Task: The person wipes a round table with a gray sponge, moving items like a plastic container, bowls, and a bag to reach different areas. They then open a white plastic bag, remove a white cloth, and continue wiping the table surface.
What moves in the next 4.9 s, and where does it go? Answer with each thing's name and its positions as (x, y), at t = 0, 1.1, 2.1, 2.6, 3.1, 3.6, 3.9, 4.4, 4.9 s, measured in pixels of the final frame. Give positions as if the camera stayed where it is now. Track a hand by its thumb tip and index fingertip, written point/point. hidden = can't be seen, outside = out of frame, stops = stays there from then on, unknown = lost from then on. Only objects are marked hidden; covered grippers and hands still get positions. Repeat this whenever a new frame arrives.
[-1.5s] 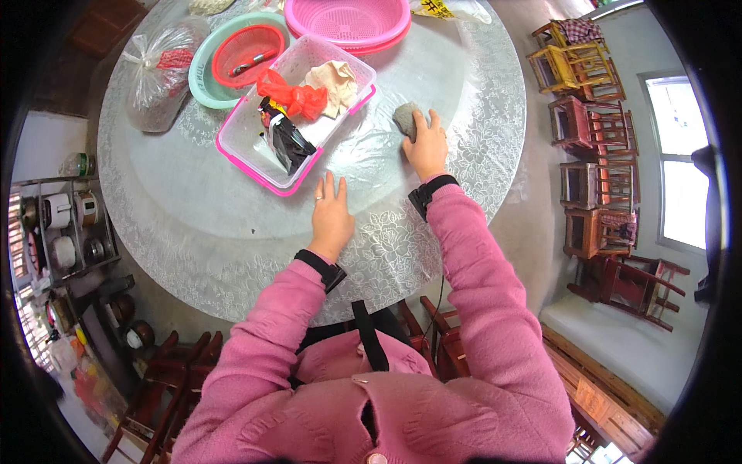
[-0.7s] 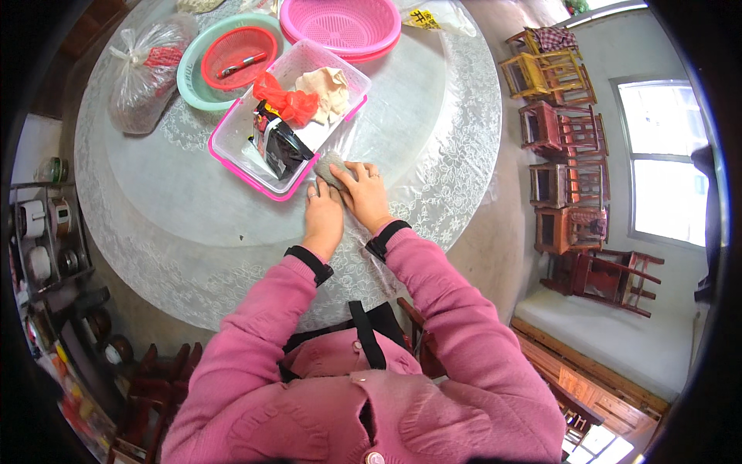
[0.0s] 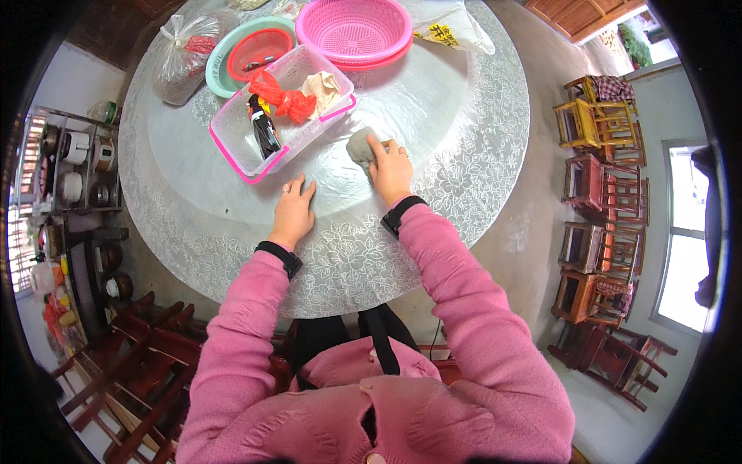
gray sponge: (363, 147) (404, 115) (397, 115) (417, 70) (426, 58) (399, 80) (387, 103) (383, 135) (382, 135)
left hand: (305, 209)/(314, 184) (314, 212)/(319, 185) (391, 171)/(381, 140) (398, 169)/(390, 137) (400, 168)/(393, 137) (402, 165)/(393, 134) (394, 167)/(383, 138) (363, 189)/(352, 173) (251, 168)/(219, 163)
right hand: (377, 162)/(369, 138) (414, 129)/(414, 107) (402, 139)/(394, 119) (422, 93)/(416, 74) (423, 78)/(424, 58) (401, 102)/(395, 81) (392, 127)/(382, 104) (393, 156)/(378, 139) (354, 97)/(359, 79)

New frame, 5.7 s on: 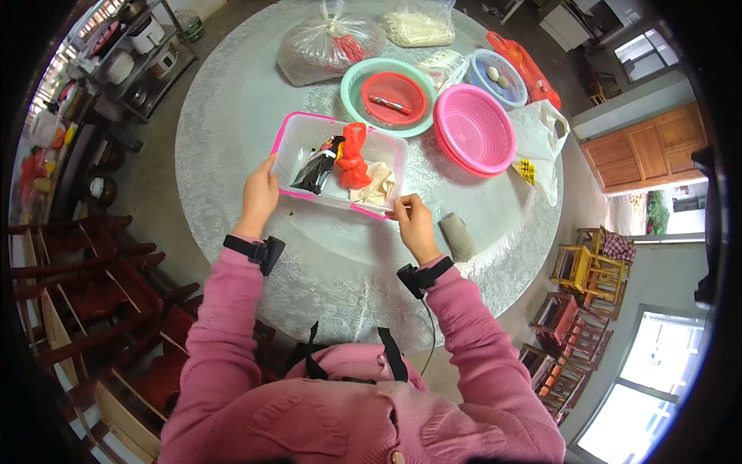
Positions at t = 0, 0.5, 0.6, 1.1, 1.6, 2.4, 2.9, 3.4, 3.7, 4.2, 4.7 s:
gray sponge: (457, 237) (457, 237) (457, 237) (457, 237) (457, 237) (457, 237) (457, 237) (457, 237) (457, 237) (453, 228) (460, 216)
clear plastic container with pink rim: (339, 165) (311, 144) (310, 140) (299, 134) (298, 120) (288, 119) stops
mint green basin holding a small red basket: (388, 97) (388, 97) (388, 97) (388, 97) (387, 102) (394, 87) (487, 124) (477, 133) stops
left hand: (272, 175)/(274, 155) (248, 143)/(252, 122) (248, 137)/(252, 115) (242, 110)/(248, 95) (323, 164)/(327, 139) (309, 170)/(307, 152) (375, 186)/(378, 172) (380, 197)/(382, 186) (370, 208)/(374, 197) (390, 232)/(395, 222) (446, 213)/(434, 201)
right hand: (395, 201)/(399, 205) (347, 188)/(356, 190) (341, 187)/(351, 187) (396, 151)/(410, 146) (403, 134)/(406, 140) (422, 126)/(417, 128) (496, 161)/(493, 162) (486, 166)/(484, 176) (477, 187)/(479, 193) (445, 240)/(457, 220) (450, 220)/(462, 202)

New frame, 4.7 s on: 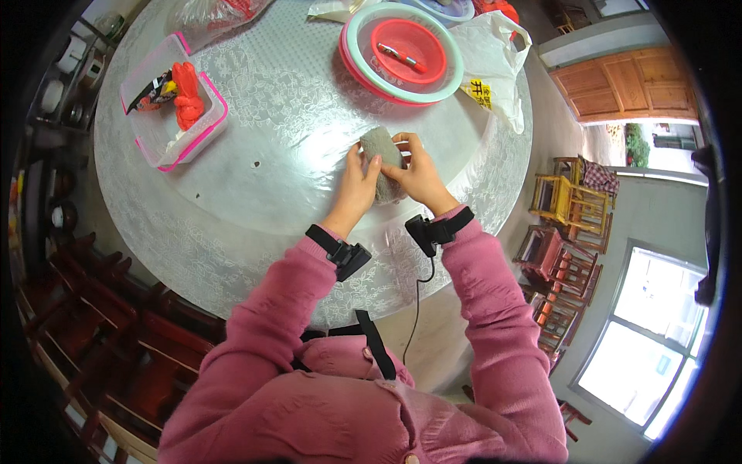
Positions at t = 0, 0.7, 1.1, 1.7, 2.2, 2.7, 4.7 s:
gray sponge: (381, 160) (366, 113) (384, 107) (379, 147) (360, 178) (333, 188) (432, 219)
left hand: (377, 156)/(362, 144) (360, 107)/(336, 105) (383, 106)/(360, 100) (378, 143)/(362, 129) (348, 172)/(344, 155) (325, 179)/(324, 158) (409, 209)/(404, 180)
right hand: (381, 165)/(395, 140) (416, 106)/(414, 89) (414, 104)/(410, 91) (430, 113)/(429, 99) (372, 166)/(377, 147) (358, 161)/(360, 156) (513, 261)/(511, 254)

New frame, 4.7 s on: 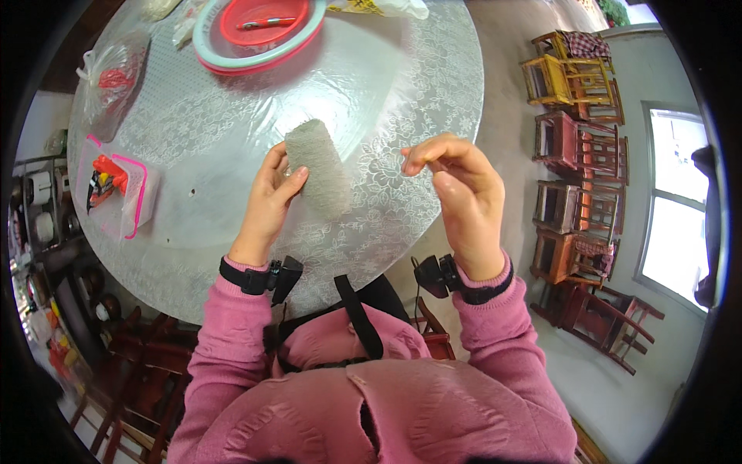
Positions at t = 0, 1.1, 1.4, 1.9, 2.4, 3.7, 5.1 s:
gray sponge: (318, 169) (346, 166) (341, 167) (348, 172) (257, 193) (227, 166) (170, 92)
left hand: (307, 168)/(301, 138) (335, 161)/(330, 140) (331, 163)/(324, 143) (341, 165)/(333, 144) (242, 188)/(240, 176) (240, 180)/(215, 164) (168, 100)/(162, 93)
right hand: (429, 177)/(422, 168) (485, 165)/(487, 160) (453, 149)/(442, 166) (388, 147)/(366, 148) (296, 192)/(292, 182) (307, 196)/(298, 176) (270, 142)/(260, 115)

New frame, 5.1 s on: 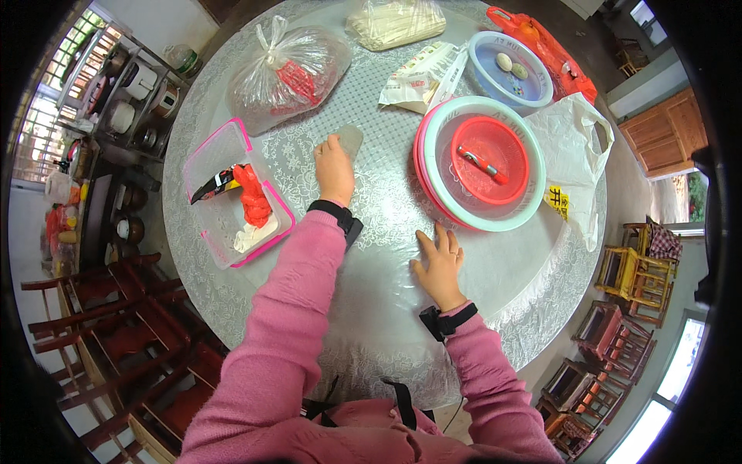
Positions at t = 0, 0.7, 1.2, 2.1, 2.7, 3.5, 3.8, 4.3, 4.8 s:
gray sponge: (347, 143) (390, 136) (406, 182) (404, 280) (375, 264) (388, 222) (350, 223) (345, 160) (310, 141)
left hand: (340, 150)/(337, 136) (380, 146)/(381, 128) (396, 189)/(402, 173) (390, 287)/(395, 268) (370, 266)/(360, 242) (348, 269)/(333, 237) (350, 271)/(328, 234) (354, 275)/(336, 235) (355, 275)/(337, 234)
right hand: (414, 265)/(420, 235) (411, 270)/(418, 233) (414, 268)/(420, 232) (410, 291)/(427, 260) (373, 272)/(387, 242) (386, 224)/(398, 202) (353, 230)/(356, 206) (356, 167)/(353, 149) (320, 149)/(312, 134)

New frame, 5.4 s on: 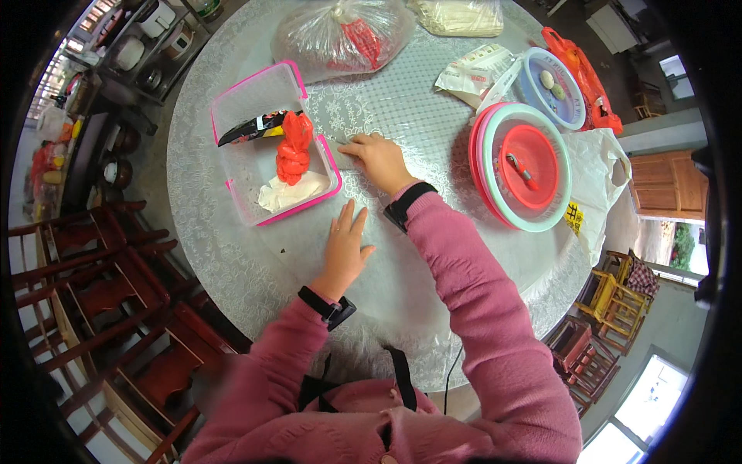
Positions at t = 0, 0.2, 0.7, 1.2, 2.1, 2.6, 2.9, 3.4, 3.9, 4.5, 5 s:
gray sponge: (344, 154) (354, 183) (387, 253) (465, 262) (533, 242) (527, 224) (522, 222) (502, 208) (525, 175) (503, 209) (476, 264)
clear plastic container with pink rim: (275, 144) (275, 144) (276, 138) (284, 143) (386, 111) (404, 124) stops
mint green basin holding a small red basket: (525, 167) (525, 167) (525, 167) (525, 167) (525, 167) (525, 167) (519, 164) (495, 151) stops
pink colander nested in a red one: (477, 174) (477, 174) (477, 174) (477, 174) (477, 174) (477, 174) (478, 212) (478, 216) (486, 219) stops
left hand: (373, 247)/(367, 212) (354, 244)/(352, 223) (254, 196)/(233, 190) (263, 202)/(261, 190) (327, 156)/(332, 148) (428, 207)/(409, 168) (477, 195)/(439, 171) (448, 196)/(441, 171) (436, 254)/(443, 228) (432, 288)/(440, 262) (428, 319)/(437, 289)
right hand: (358, 160)/(342, 148) (369, 188)/(353, 175) (402, 259)/(389, 246) (470, 272)/(477, 254) (533, 245)/(547, 234) (537, 215)/(547, 209) (532, 214)/(542, 206) (511, 201)/(522, 193) (525, 183)/(527, 167) (506, 219)/(503, 207) (478, 278)/(476, 264)

